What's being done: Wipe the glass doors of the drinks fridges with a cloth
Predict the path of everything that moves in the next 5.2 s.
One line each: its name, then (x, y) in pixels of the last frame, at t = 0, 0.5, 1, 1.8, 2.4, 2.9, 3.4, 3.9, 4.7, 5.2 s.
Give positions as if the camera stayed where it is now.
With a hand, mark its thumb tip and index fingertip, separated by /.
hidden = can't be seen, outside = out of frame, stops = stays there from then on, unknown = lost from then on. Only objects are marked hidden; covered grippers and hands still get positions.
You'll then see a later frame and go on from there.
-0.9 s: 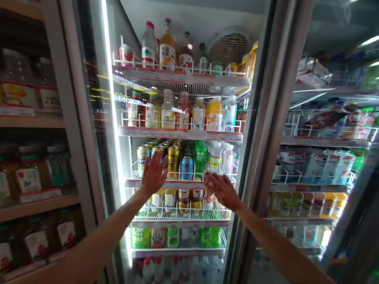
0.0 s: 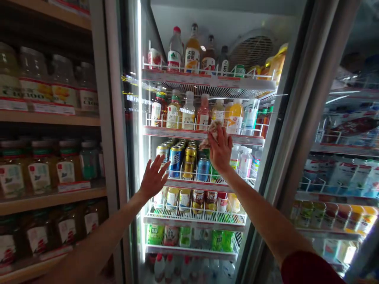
small beige cleaning cloth: (212, 132) (188, 142) (168, 134) (149, 137) (185, 155) (187, 155) (165, 136) (223, 139) (257, 148) (192, 111)
left hand: (167, 174)/(171, 162) (194, 159)/(191, 143) (181, 141)/(178, 128) (170, 144)/(161, 131) (180, 160)/(182, 149) (185, 163)/(188, 154) (185, 149)/(182, 137) (223, 154)/(230, 143) (248, 150)/(258, 140) (205, 130)/(207, 117)
right hand: (206, 156)/(201, 145) (193, 159)/(187, 144) (228, 153)/(229, 140) (225, 158)/(228, 145) (225, 159)/(229, 147) (225, 161)/(228, 148) (241, 161)/(248, 147) (256, 166)/(264, 153) (269, 163)/(280, 149) (239, 143)/(245, 129)

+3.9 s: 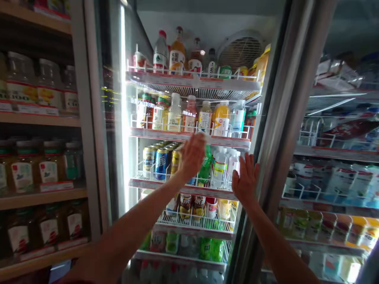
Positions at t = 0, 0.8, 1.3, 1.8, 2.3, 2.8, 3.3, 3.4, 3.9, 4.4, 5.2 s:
small beige cleaning cloth: (200, 141) (237, 151) (164, 112) (132, 113) (163, 157) (139, 154) (158, 170) (159, 172) (128, 155) (153, 140) (189, 138)
left hand: (200, 157)/(205, 146) (228, 152)/(237, 142) (180, 132)/(181, 118) (147, 127)/(144, 113) (159, 163)/(164, 155) (150, 168)/(152, 159) (153, 179)/(156, 171) (154, 180)/(158, 173) (140, 171)/(143, 163) (155, 154)/(157, 144) (193, 155)/(194, 138)
right hand: (235, 170)/(241, 156) (246, 167)/(255, 152) (217, 146)/(221, 130) (196, 142)/(197, 126) (193, 149)/(192, 134) (178, 168)/(174, 154) (176, 175)/(172, 161) (178, 175)/(174, 161) (189, 177)/(189, 163) (193, 176)/(194, 162) (193, 157)/(188, 143)

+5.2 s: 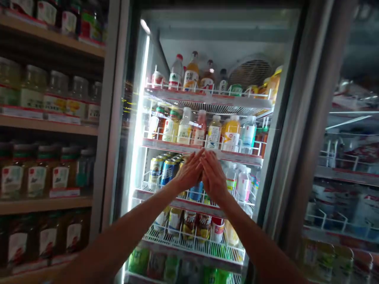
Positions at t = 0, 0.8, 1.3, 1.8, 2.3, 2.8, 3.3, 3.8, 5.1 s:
small beige cleaning cloth: (201, 153) (204, 141) (250, 105) (196, 85) (136, 114) (151, 128) (195, 126) (187, 161) (230, 169)
left hand: (203, 171)/(206, 153) (157, 145)/(149, 128) (156, 126)/(148, 109) (141, 125)/(136, 110) (123, 127)/(115, 111) (136, 133)/(130, 117) (158, 155)/(154, 138) (159, 160)/(155, 144) (168, 172)/(163, 156)
right hand: (205, 173)/(201, 159) (211, 152)/(209, 138) (229, 118)/(236, 104) (191, 107)/(195, 91) (146, 125)/(135, 109) (161, 141)/(149, 128) (194, 148)/(190, 135) (199, 165)/(192, 154) (231, 189)/(224, 177)

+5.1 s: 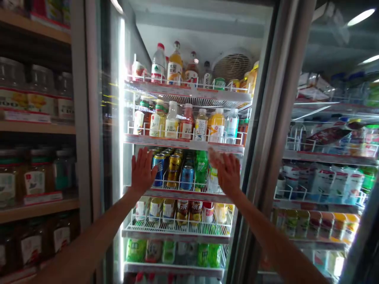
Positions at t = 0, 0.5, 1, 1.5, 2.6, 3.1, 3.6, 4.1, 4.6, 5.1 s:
small beige cleaning cloth: (216, 159) (195, 139) (159, 162) (176, 133) (118, 167) (169, 146) (179, 185) (222, 157) (237, 149) (194, 146)
left hand: (158, 166)/(152, 151) (153, 169)/(151, 155) (142, 168)/(139, 154) (141, 168)/(140, 154) (105, 174)/(99, 159) (137, 178)/(132, 163) (165, 181)/(164, 166) (183, 183)/(185, 170) (180, 172)/(183, 159) (165, 149)/(166, 136)
right hand: (217, 176)/(211, 166) (197, 161)/(191, 149) (171, 165)/(161, 154) (175, 158)/(167, 147) (131, 177)/(116, 169) (170, 172)/(162, 162) (189, 185)/(179, 177) (220, 177)/(215, 167) (228, 167)/(228, 155) (206, 153)/(200, 141)

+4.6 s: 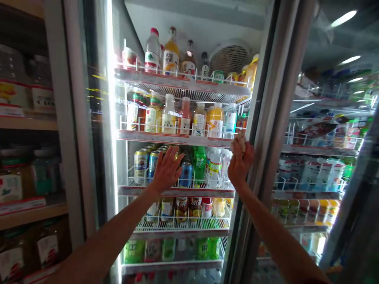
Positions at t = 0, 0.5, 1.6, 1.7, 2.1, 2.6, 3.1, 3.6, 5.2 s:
small beige cleaning cloth: (240, 143) (195, 141) (169, 124) (194, 106) (192, 96) (182, 80) (145, 112) (173, 105) (133, 104)
left hand: (181, 168)/(185, 155) (165, 146)/(166, 131) (144, 129)/(140, 112) (143, 129)/(140, 112) (132, 121)/(125, 104) (120, 121)/(115, 106) (157, 120)/(155, 105) (174, 114)/(172, 107) (144, 118)/(144, 111)
right hand: (230, 162)/(231, 150) (208, 148)/(203, 135) (186, 130)/(178, 115) (193, 123)/(190, 107) (188, 116)/(187, 98) (175, 104)/(176, 85) (172, 126)/(175, 105) (211, 123)/(213, 109) unknown

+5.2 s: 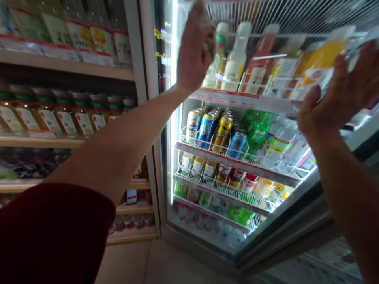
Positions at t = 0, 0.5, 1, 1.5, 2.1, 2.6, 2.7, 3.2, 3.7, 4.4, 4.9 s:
small beige cleaning cloth: (204, 32) (231, 37) (260, 68) (208, 20) (213, 65) (192, 69) (223, 108) (197, 91) (194, 98) (174, 93) (213, 131)
left hand: (216, 57)/(214, 47) (232, 65)/(240, 49) (244, 70)/(258, 58) (231, 59)/(244, 36) (210, 89)/(220, 76) (203, 97)/(206, 86) (209, 115)/(213, 106) (202, 115)/(203, 105) (199, 118)/(204, 106) (189, 114)/(191, 100) (203, 134)/(212, 130)

